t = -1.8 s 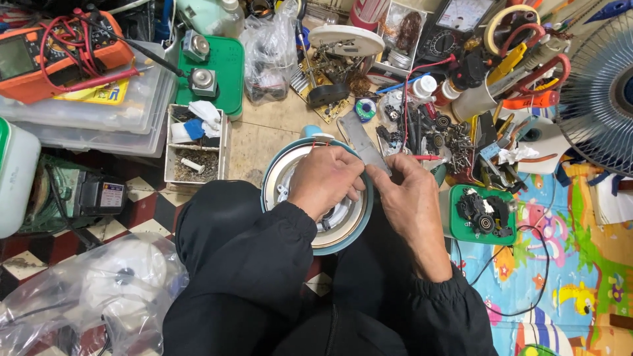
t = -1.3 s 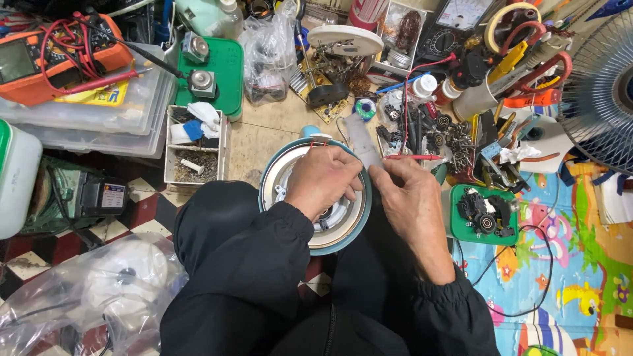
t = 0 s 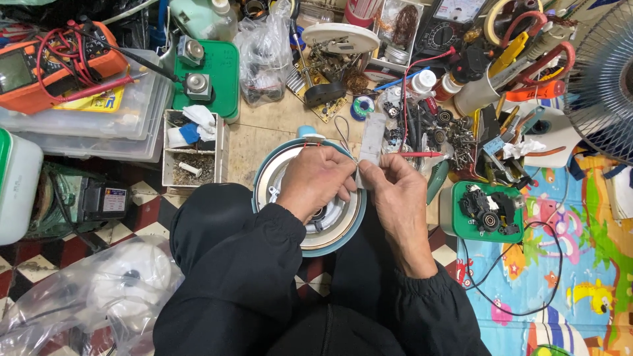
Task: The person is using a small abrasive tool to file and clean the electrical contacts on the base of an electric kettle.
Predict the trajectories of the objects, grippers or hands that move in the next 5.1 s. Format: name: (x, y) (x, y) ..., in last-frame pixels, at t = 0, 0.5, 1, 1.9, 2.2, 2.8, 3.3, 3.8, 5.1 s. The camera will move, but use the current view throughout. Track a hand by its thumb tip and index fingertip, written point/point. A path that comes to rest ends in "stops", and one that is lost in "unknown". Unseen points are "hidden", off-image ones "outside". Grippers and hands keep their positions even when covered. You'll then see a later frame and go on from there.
flat grey metal file: (371, 144) (371, 145) (372, 141) (369, 143) (367, 141) (368, 138) (375, 141) (370, 140) (379, 130)
right hand: (365, 164)/(367, 172) (365, 163)/(368, 172) (364, 163)/(366, 174) (363, 165)/(366, 177) (362, 165)/(365, 174) (362, 160)/(366, 168) (366, 160)/(369, 167) (360, 162)/(365, 171) (372, 150)/(372, 158)

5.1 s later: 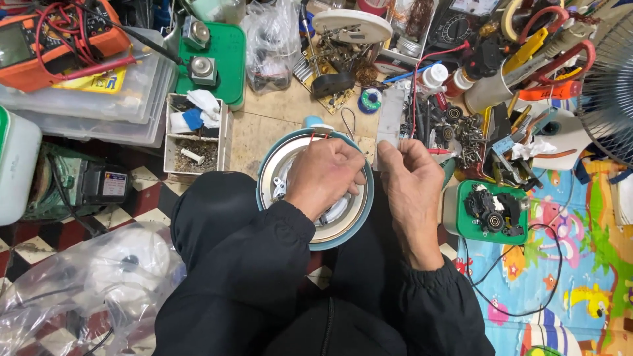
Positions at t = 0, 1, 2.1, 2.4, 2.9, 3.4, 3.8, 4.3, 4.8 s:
flat grey metal file: (390, 125) (369, 126) (388, 134) stops
green utility knife: (448, 171) (448, 171) (461, 176) (461, 171) (450, 177) (442, 198) (397, 213) (391, 217) (386, 218)
right hand: (384, 144)/(383, 152) (372, 154)/(374, 159) (436, 201)/(435, 192) (436, 195)/(435, 188) (446, 190)/(444, 174) (454, 187)/(415, 178) (399, 178)/(381, 155) (395, 183)/(370, 161) (392, 184)/(367, 159)

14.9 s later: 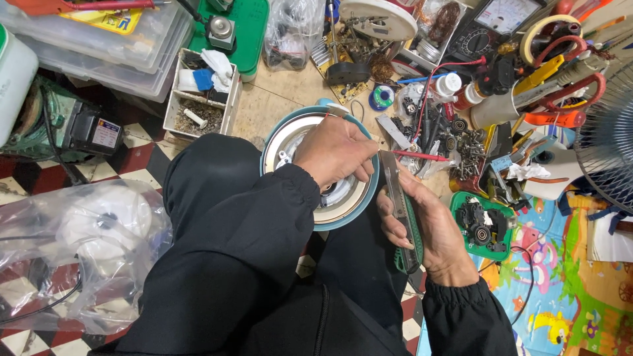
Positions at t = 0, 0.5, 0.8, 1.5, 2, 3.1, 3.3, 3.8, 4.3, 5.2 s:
flat grey metal file: (394, 133) (394, 133) (394, 133) (394, 133) (394, 133) (395, 120) (395, 117) (452, 118) (422, 118) (382, 126)
teal electric kettle: (319, 168) (320, 167) (320, 167) (319, 167) (319, 168) (324, 162) (324, 161) (321, 161) (307, 154) (309, 155)
left hand: (368, 153)/(371, 163) (370, 151)/(372, 163) (370, 152)/(372, 163) (368, 152)/(371, 164) (369, 152)/(370, 162) (369, 141)/(369, 149) (370, 140)/(369, 146) (366, 145)/(370, 148) (355, 138)/(359, 143) (361, 136)/(357, 144)
right hand: (404, 175)/(382, 152) (402, 174)/(382, 151) (402, 175)/(382, 150) (398, 174)/(380, 148) (403, 173)/(382, 151) (403, 131)/(412, 129) (408, 128)/(411, 126) (459, 139)/(455, 132) (422, 138)/(419, 128) (379, 134)/(380, 145)

